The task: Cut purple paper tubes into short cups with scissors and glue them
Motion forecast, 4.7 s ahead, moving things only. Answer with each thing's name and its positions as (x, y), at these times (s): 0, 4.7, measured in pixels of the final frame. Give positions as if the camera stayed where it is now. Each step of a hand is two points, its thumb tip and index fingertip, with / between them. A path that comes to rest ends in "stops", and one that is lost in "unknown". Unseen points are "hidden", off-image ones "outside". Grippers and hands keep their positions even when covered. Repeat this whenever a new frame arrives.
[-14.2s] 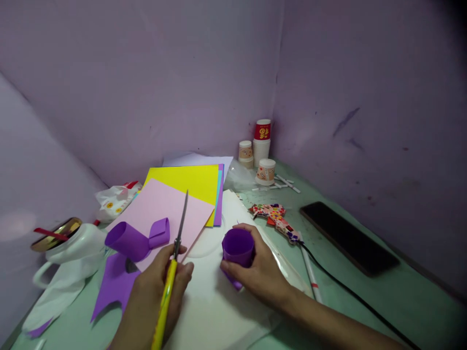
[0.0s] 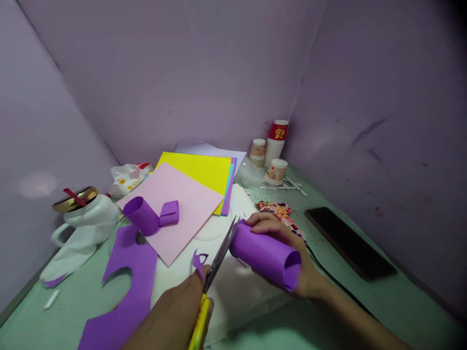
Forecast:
shorter purple paper tube: (264, 255) (256, 261)
thin curved purple paper offcut: (198, 262) (225, 242)

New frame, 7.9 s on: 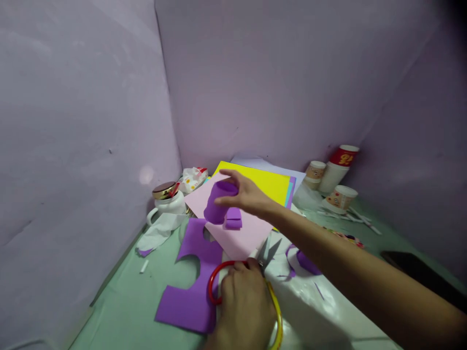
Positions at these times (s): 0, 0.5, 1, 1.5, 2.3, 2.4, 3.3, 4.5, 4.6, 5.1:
scissors with yellow and red handles: (258, 269) (244, 247) (272, 266) (260, 256) (257, 256) (260, 259) (284, 277) (273, 268) (272, 267) (263, 260)
taller purple paper tube: (220, 202) (327, 298) (300, 290) (339, 287) (332, 270) (346, 277) (344, 294) (354, 298) (354, 302) (357, 334)
thin curved purple paper offcut: (288, 259) (288, 259) (288, 259) (288, 259) (288, 259) (288, 259) (288, 259) (288, 259) (288, 259) (282, 283)
left hand: (253, 289)/(250, 270) (255, 257)/(249, 251) (302, 276)/(279, 263) (286, 265)/(267, 251) (283, 263)/(265, 251) (287, 265)/(269, 254) (314, 289)/(293, 273) (298, 277)/(283, 266) (299, 276)/(283, 265) (283, 269)/(276, 260)
right hand: (216, 205)/(218, 175) (335, 342)/(317, 246) (300, 325)/(291, 271) (376, 315)/(322, 272) (342, 295)/(312, 253) (364, 298)/(325, 258) (353, 332)/(328, 271) (346, 331)/(343, 275) (346, 331)/(343, 275) outside/(344, 305)

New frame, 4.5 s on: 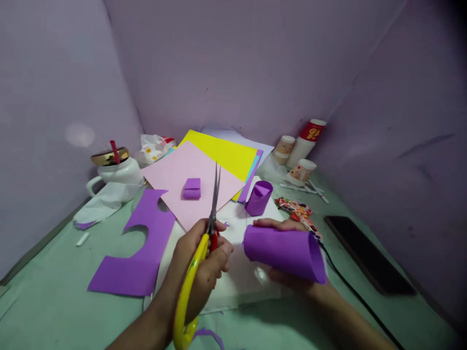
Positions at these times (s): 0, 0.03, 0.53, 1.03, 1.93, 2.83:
scissors with yellow and red handles: (210, 231) (210, 231) (202, 225) (180, 208) (217, 248) (217, 236)
taller purple paper tube: (283, 253) (282, 257) (277, 284) (285, 251) (300, 251) (285, 272)
thin curved purple paper offcut: (245, 210) (245, 210) (221, 245) (206, 236) (173, 219) (173, 219)
left hand: (231, 238)/(223, 229) (232, 237)/(223, 229) (220, 232)/(215, 224) (184, 212)/(179, 201) (233, 244)/(229, 240) (244, 248)/(229, 237)
right hand: (266, 281)/(275, 233) (266, 281)/(275, 233) (266, 324)/(266, 259) (289, 287)/(280, 230) (277, 271)/(294, 230) (262, 312)/(258, 244)

